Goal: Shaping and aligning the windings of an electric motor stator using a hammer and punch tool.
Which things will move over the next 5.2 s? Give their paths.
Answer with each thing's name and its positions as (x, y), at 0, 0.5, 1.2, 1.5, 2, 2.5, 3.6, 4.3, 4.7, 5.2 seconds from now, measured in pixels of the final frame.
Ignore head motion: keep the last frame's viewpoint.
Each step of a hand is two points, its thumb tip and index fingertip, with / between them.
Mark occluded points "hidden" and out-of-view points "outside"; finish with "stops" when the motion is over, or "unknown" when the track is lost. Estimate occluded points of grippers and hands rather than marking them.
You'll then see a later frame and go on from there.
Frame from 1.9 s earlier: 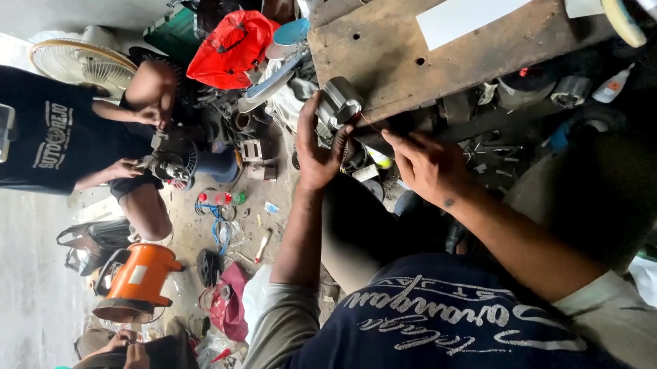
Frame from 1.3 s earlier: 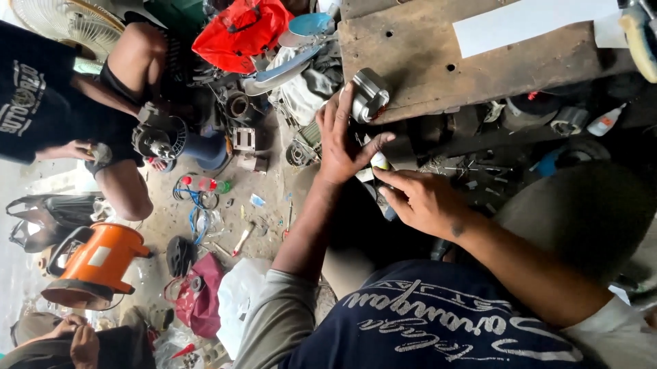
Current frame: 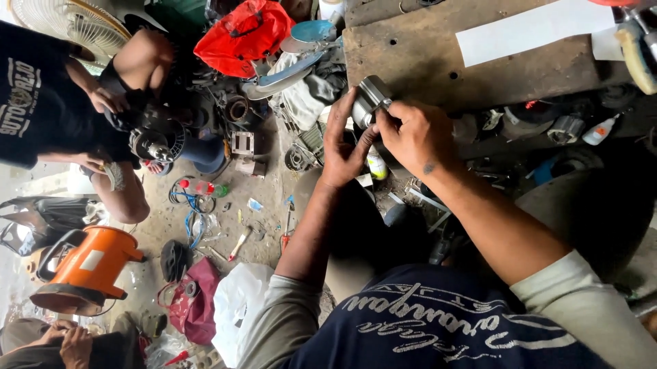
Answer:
silver motor stator with copper windings: (372, 100) (368, 98) (362, 101) (366, 102) (358, 98) (362, 101) (357, 97) (362, 92) (367, 87) (363, 101)
left hand: (381, 126)/(353, 88) (382, 121)/(351, 86) (349, 81)/(357, 67) (352, 81)/(358, 68) (333, 83)/(334, 71) (340, 89)/(340, 83) (347, 99)/(350, 81) (359, 112)/(340, 88) (366, 111)/(349, 80) (382, 134)/(341, 93)
right hand: (375, 111)/(396, 127) (412, 130)/(407, 119) (412, 132)/(400, 125) (429, 152)/(419, 143) (388, 130)/(391, 128) (404, 114)/(400, 111) (398, 107)/(393, 107) (403, 113)/(393, 109) (409, 129)/(398, 125) (406, 139)/(395, 134)

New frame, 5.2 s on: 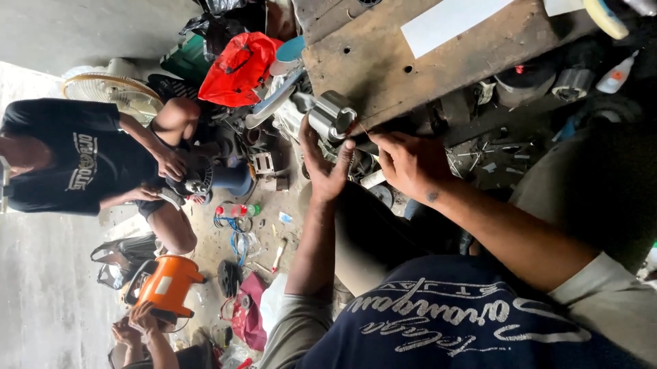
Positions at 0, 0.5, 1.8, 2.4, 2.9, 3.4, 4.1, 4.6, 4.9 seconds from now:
silver motor stator with copper windings: (334, 115) (335, 116) (333, 116) (332, 118) (347, 123) (325, 136) (336, 116) (330, 112) (334, 106)
left hand: (359, 143)/(312, 112) (359, 135)/(314, 115) (361, 127)/(305, 116) (359, 132)/(303, 119) (329, 141)/(295, 100) (310, 140)/(325, 112) (317, 113)/(309, 99) (333, 134)/(308, 113) (331, 114)/(318, 95)
right hand: (383, 144)/(371, 141) (383, 143)/(370, 138) (350, 179)/(343, 182) (359, 113)/(376, 120) (370, 125)/(374, 130) (377, 127)/(372, 120) (364, 113)/(360, 110) (362, 113)/(362, 110) (366, 112)/(365, 108)

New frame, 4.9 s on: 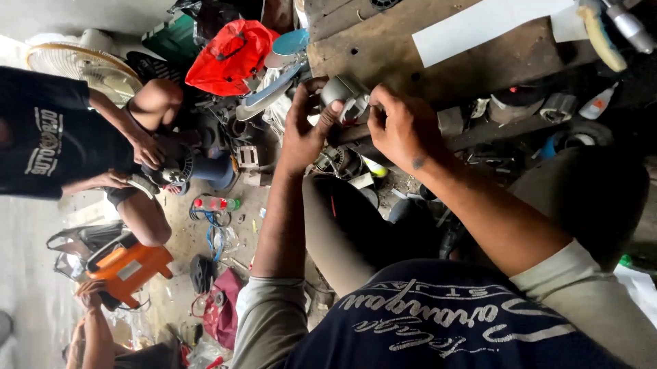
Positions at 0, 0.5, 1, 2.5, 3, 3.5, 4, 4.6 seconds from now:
silver motor stator with copper windings: (345, 99) (336, 94) (330, 111) (338, 115) (337, 116) (336, 115) (330, 109) (336, 110)
left hand: (342, 107)/(328, 87) (328, 108)/(315, 85) (349, 137)/(308, 104) (354, 137)/(312, 111) (350, 139)/(315, 112) (298, 130)/(277, 93) (318, 102)/(331, 74) (324, 104)/(340, 77)
right hand: (375, 110)/(374, 105) (377, 134)/(371, 129) (371, 133)/(366, 128) (352, 143)/(349, 146) (349, 129)/(359, 126) (346, 123)/(358, 123) (384, 135)/(378, 124) (353, 124)/(359, 122)

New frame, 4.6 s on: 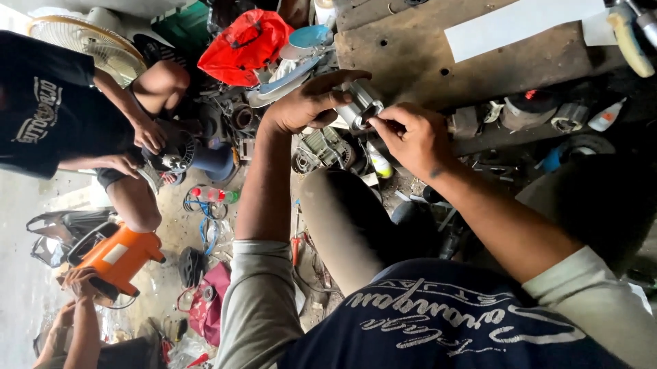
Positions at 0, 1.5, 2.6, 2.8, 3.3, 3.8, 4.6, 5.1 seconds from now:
silver motor stator with copper windings: (359, 105) (358, 103) (360, 102) (363, 95) (365, 86) (350, 77) (347, 87) (353, 105)
left hand: (349, 97)/(366, 73) (347, 99)/(366, 71) (361, 134)/(339, 97) (361, 112)/(343, 87) (364, 94)/(354, 67) (334, 87)/(328, 77) (345, 106)/(322, 84) (374, 124)/(331, 82)
right hand: (375, 120)/(381, 118) (413, 135)/(411, 132) (387, 109)/(389, 108) (387, 107)/(392, 103) (380, 103)/(381, 100) (384, 122)/(380, 118) (380, 149)/(369, 128) (396, 168)/(381, 138)

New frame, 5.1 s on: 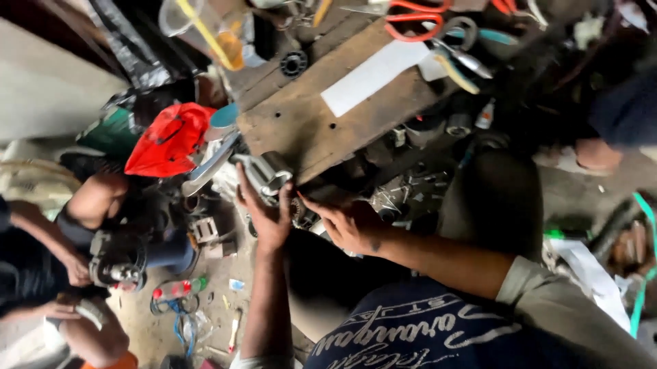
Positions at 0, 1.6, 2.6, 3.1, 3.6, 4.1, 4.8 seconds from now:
silver motor stator with copper windings: (269, 173) (221, 127) (272, 167) (269, 164) (271, 163) (273, 163) (274, 170)
small metal-handled hammer: hidden (540, 281) (557, 169) (327, 176) (316, 176) (318, 176) (352, 116)
left hand: (295, 182)/(240, 162) (193, 188)/(183, 165) (274, 187)/(264, 145) (292, 182)/(244, 155) (293, 181)/(244, 155) (293, 184)/(248, 152) (291, 192)/(251, 157)
right hand: (327, 215)/(303, 195) (542, 317)/(537, 322) (555, 184)/(555, 162) (337, 179)/(323, 162) (326, 178)/(303, 162) (325, 178)/(302, 164) (286, 183)/(286, 181)

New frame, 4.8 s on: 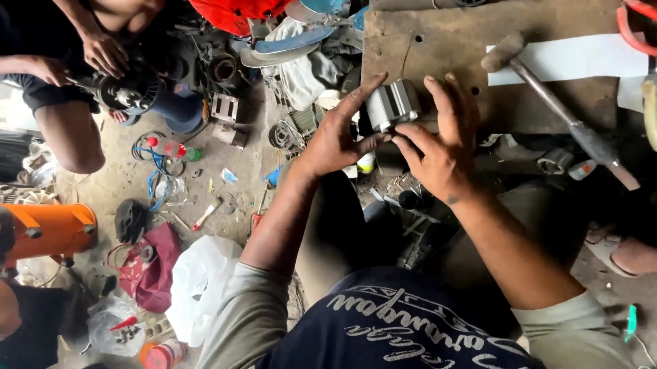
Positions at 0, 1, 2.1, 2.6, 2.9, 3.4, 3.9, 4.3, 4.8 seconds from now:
silver motor stator with copper windings: (391, 107) (396, 106) (400, 101) (404, 102) (404, 101) (396, 107) (395, 107) (400, 94) (396, 86)
small metal-handled hammer: (554, 106) (554, 106) (464, 174) (452, 165) (455, 166) (535, 111) (535, 111) (535, 111) (556, 93)
left hand: (388, 140)/(382, 78) (389, 158)/(371, 112) (394, 125)/(384, 76) (401, 124)/(385, 102) (399, 125)/(386, 100) (385, 140)/(377, 86) (398, 141)/(377, 93) (392, 116)/(380, 69) (379, 89)/(373, 62)
right hand: (393, 129)/(400, 127) (396, 132)/(385, 87) (465, 176)/(465, 150) (448, 170)/(441, 146) (447, 169)/(439, 147) (402, 142)/(406, 127) (403, 131)/(406, 130) (457, 122)/(451, 118) (563, 118)/(560, 92)

